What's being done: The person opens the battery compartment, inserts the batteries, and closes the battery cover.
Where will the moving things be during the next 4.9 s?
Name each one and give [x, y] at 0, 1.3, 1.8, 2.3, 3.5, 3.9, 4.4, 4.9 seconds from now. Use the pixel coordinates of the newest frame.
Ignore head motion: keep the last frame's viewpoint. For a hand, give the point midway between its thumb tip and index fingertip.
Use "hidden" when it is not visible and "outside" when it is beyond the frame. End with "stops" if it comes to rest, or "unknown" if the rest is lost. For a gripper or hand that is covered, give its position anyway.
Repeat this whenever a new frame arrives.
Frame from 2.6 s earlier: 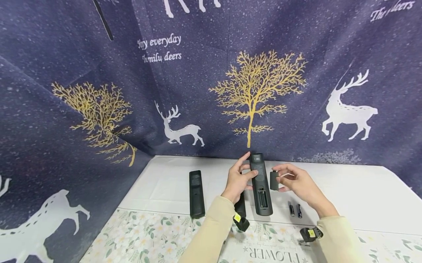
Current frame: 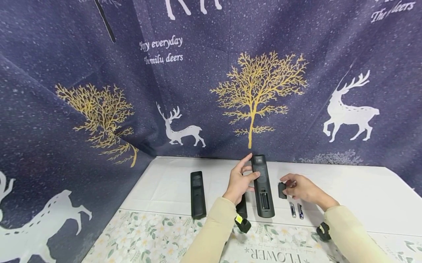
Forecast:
small blue battery: [293, 210] [293, 210] [293, 210] [292, 209] [292, 208] [290, 202] [278, 192] [265, 191]
right hand: [283, 188] [289, 198] [292, 210] [292, 211] [291, 205] [287, 198] [276, 188] [263, 185]

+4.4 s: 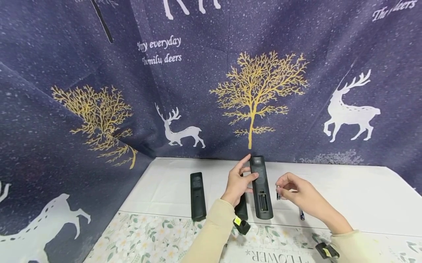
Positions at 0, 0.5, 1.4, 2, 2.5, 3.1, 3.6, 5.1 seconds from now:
small blue battery: [278, 193] [266, 193] [263, 197] [261, 201] [261, 201] [261, 199] [261, 200] [261, 203]
right hand: [277, 190] [264, 187] [261, 192] [259, 195] [260, 194] [264, 177] stops

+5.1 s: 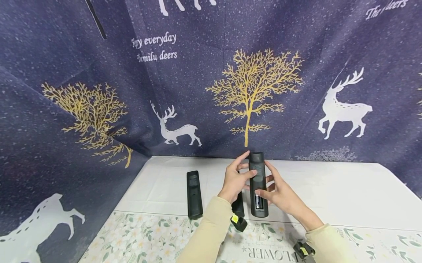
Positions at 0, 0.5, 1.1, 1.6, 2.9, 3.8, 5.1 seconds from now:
right hand: [260, 177] [260, 177] [260, 177] [260, 177] [268, 178] [297, 202] [300, 209]

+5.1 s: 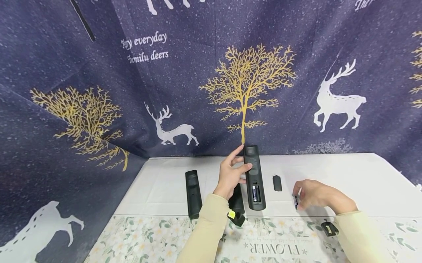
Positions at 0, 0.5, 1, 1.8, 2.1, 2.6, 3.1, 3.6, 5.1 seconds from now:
small blue battery: [297, 202] [296, 200] [295, 202] [279, 186] [271, 189] [262, 192] [258, 192] [257, 192] [257, 189]
right hand: [298, 203] [295, 203] [294, 201] [277, 182] [268, 185] [258, 190] [256, 190] [255, 195] [257, 180]

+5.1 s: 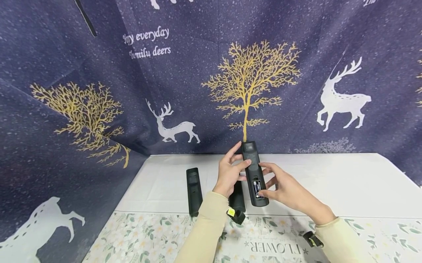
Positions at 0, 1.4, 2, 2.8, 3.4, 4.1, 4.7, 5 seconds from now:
black battery cover: hidden [279, 182] [278, 181] [274, 182] [267, 184] [256, 191] stops
right hand: [259, 179] [278, 178] [278, 181] [274, 179] [269, 180] [256, 189] stops

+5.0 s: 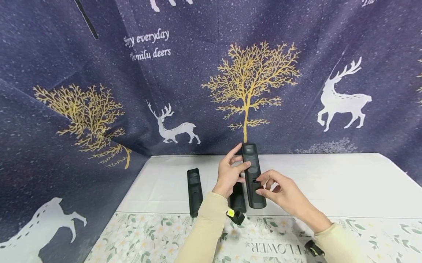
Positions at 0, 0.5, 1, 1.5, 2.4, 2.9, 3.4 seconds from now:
long black remote control: [254, 175] [255, 175] [257, 177] [258, 177] [276, 179] [279, 186] [279, 191]
black battery cover: [257, 191] [258, 190] [259, 191] [261, 191] [277, 192] [280, 199] [281, 203]
left hand: [245, 153] [246, 152] [248, 153] [250, 153] [271, 160] [276, 171] [277, 176]
right hand: [257, 188] [260, 175] [262, 172] [264, 171] [279, 172] [282, 181] [282, 186]

